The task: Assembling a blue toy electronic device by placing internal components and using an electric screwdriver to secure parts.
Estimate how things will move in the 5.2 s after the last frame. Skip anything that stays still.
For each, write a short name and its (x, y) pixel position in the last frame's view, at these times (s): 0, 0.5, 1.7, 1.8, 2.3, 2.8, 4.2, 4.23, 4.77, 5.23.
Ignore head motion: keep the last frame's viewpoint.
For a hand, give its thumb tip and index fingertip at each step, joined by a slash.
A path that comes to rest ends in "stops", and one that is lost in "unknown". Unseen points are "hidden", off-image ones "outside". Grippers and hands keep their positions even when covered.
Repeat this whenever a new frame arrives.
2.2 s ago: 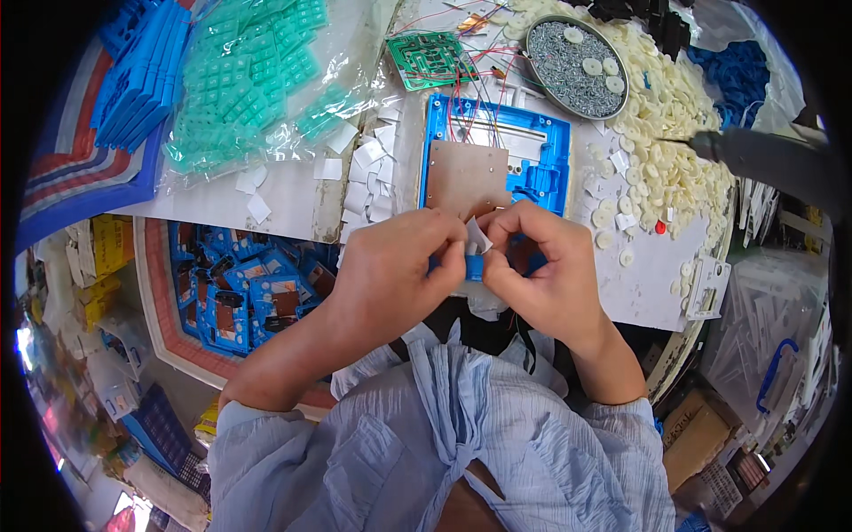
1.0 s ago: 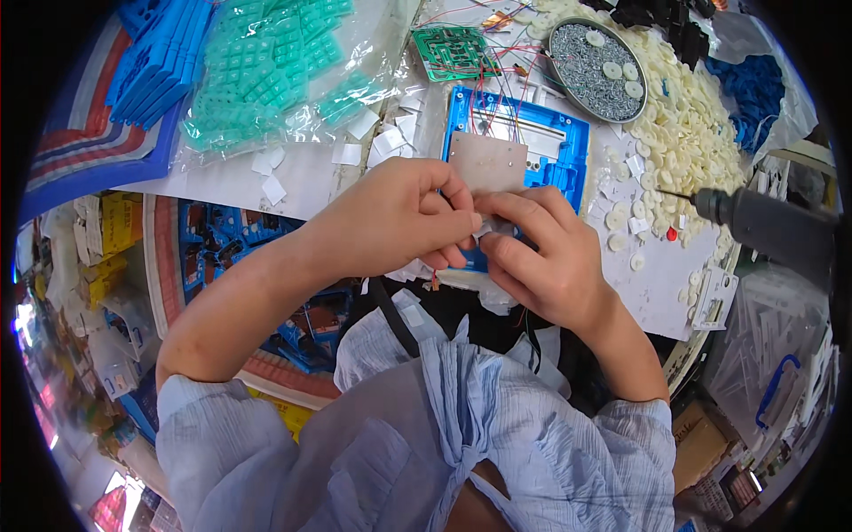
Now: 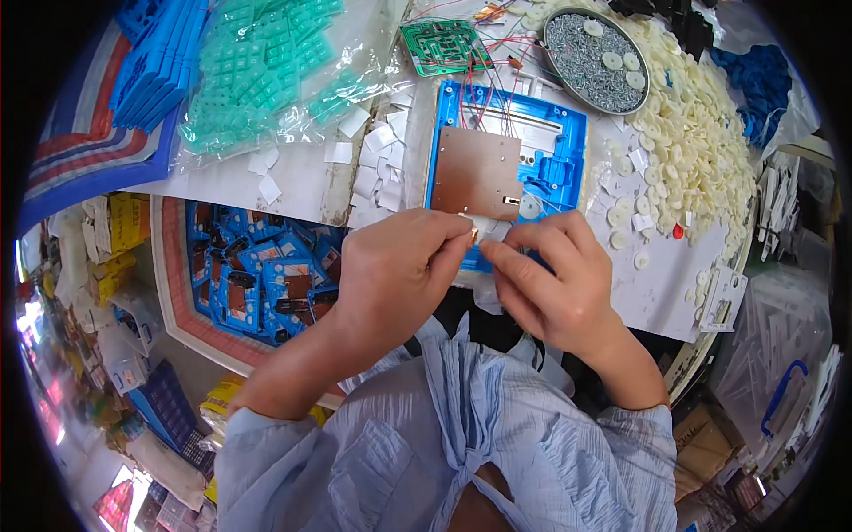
small wired copper contact: (474, 235) (467, 227) (451, 224) (447, 224) (453, 223) (451, 248) stops
left hand: (460, 237)/(463, 224) (451, 233)/(455, 224) (424, 280)/(410, 250) (423, 281)/(414, 266) (429, 173)/(446, 190) (436, 234)/(460, 196) (497, 270)/(512, 252) (496, 272)/(510, 252) (478, 270)/(512, 260) (484, 298)/(524, 282)
right hand: (504, 278)/(493, 248) (487, 278)/(477, 240) (468, 290)/(462, 221) (467, 288)/(456, 219) (483, 294)/(464, 232) (499, 212)/(497, 187) (534, 286)/(539, 267) (534, 286)/(538, 268) (531, 284)/(531, 277) (543, 289)/(542, 273)

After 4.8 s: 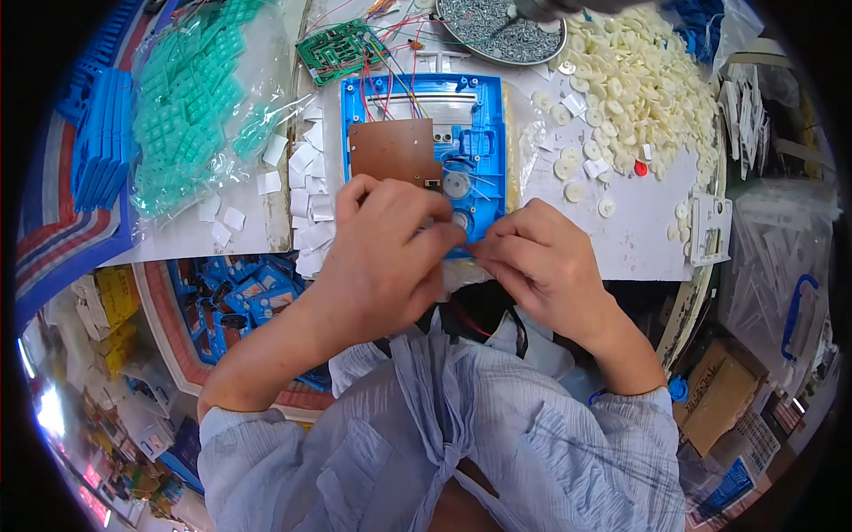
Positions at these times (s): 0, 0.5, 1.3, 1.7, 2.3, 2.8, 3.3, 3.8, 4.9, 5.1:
blue toy housing with brown circuit board: (423, 165) (426, 166) (401, 177) (401, 177) (401, 177) (401, 177) (421, 183) (423, 190) (424, 200) (421, 197)
left hand: (427, 261)/(455, 242) (444, 287)/(478, 261) (417, 234)/(421, 206) (377, 145)/(372, 125) (372, 83)/(378, 67) (369, 92)/(358, 87) (412, 130)/(412, 117) (426, 154)/(424, 147) (431, 136)/(425, 127) (436, 140)/(425, 129)
right hand: (487, 261)/(482, 254) (503, 263)/(498, 247) (457, 137)/(473, 134) (423, 154)/(428, 150) (444, 180)/(425, 159) (436, 87)/(440, 81) (458, 168)/(456, 155) (473, 208)/(484, 199) (478, 184)/(471, 168) (465, 167)/(454, 147)

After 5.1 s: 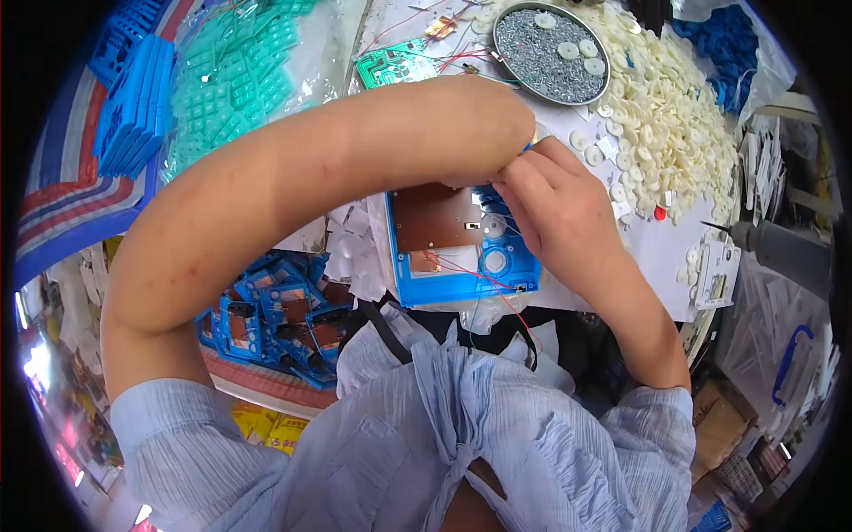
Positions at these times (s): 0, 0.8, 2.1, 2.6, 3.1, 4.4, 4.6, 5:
left hand: (478, 167)/(468, 155) (468, 162)/(466, 154) (413, 124)/(397, 122) (432, 159)/(423, 152) (438, 194)/(441, 183) (416, 185)/(416, 174) (426, 182)/(426, 170) (435, 176)/(435, 168)
right hand: (503, 197)/(497, 178) (514, 220)/(493, 189) (508, 220)/(485, 177) (466, 171)/(454, 139) (513, 54)/(498, 6) (505, 228)/(483, 164) stops

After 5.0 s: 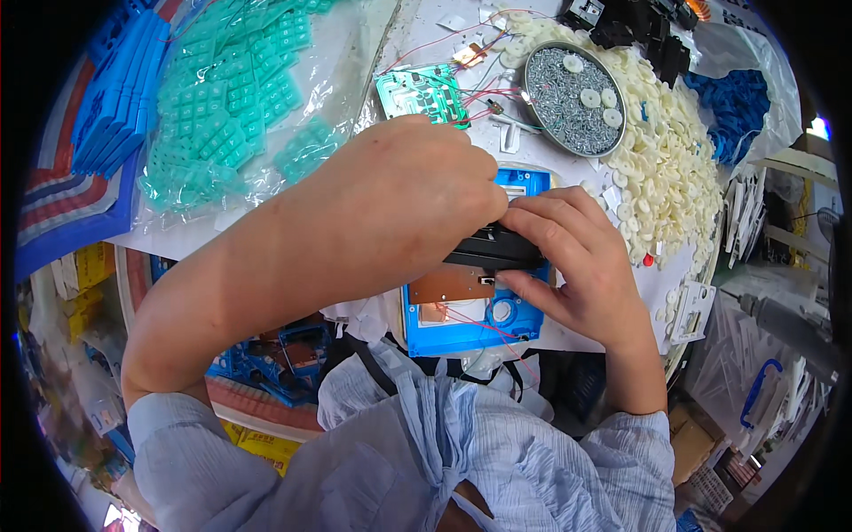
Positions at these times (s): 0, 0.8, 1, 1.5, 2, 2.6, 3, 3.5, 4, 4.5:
black plastic mechanism: (493, 247) (524, 255) (511, 257) (484, 255) (479, 256) (477, 255) (484, 257) (478, 246) stops
gray electric screwdriver: (795, 332) (795, 332) (795, 332) (795, 332) (795, 332) (795, 332) (795, 332) (795, 332) (804, 350) hidden
left hand: (458, 225)/(458, 216) (439, 247)/(449, 234) (443, 244)/(448, 234) (456, 223)/(451, 215) (467, 214)/(447, 210) (468, 206)/(449, 203) (469, 212)/(447, 209) (571, 103)/(566, 101) (577, 125)/(572, 122) (590, 127)/(581, 114)
right hand: (515, 274)/(508, 216) (516, 269)/(502, 217) (512, 264)/(494, 219) (513, 279)/(495, 225) (511, 282)/(490, 226) (513, 283)/(493, 222) (508, 276)/(504, 210) (505, 280)/(511, 206) unknown

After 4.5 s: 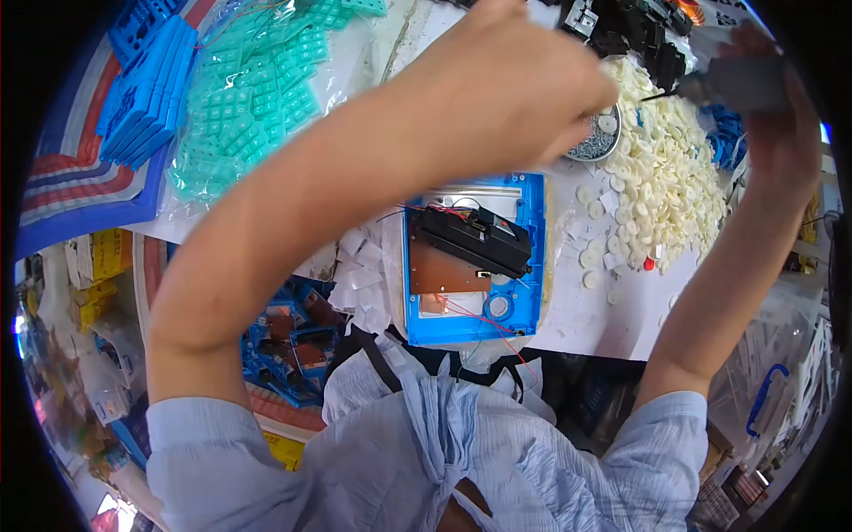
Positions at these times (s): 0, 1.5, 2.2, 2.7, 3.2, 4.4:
black plastic mechanism: (473, 239) (477, 256) (471, 260) (477, 262) (478, 263) (478, 193)
gray electric screwdriver: hidden (690, 290) (613, 295) (585, 328) (552, 344) hidden
left hand: (577, 129)/(569, 117) (449, 282)/(453, 241) (448, 284)/(444, 252) (460, 293)/(451, 254) (447, 286)/(444, 256) (442, 264)/(448, 200)

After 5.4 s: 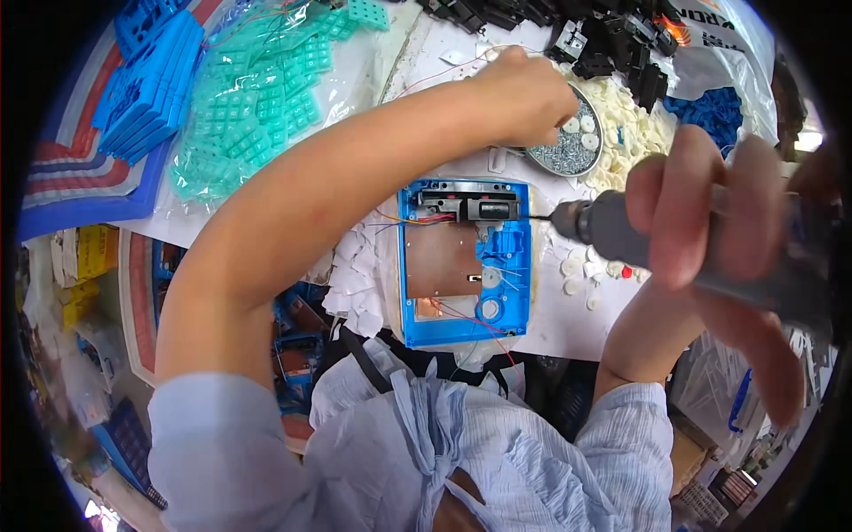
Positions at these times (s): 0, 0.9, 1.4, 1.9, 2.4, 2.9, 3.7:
black plastic mechanism: (466, 205) (466, 205) (466, 205) (466, 205) (466, 205) (466, 205) (489, 204)
gray electric screwdriver: (712, 242) (726, 224) (736, 231) (715, 304) (712, 295) (714, 307) (684, 195)
left hand: (543, 131)/(544, 125) (561, 124)/(559, 124) (575, 141)/(564, 136) (474, 273)/(495, 265) (481, 277)/(491, 265) (483, 277)/(498, 263) (462, 229)/(479, 210)
right hand: (764, 380)/(774, 98) (713, 221)/(732, 132) (723, 225)/(729, 151) (689, 390)/(712, 300) (679, 356)/(686, 279) (692, 363)/(702, 290) (584, 164)/(598, 145)

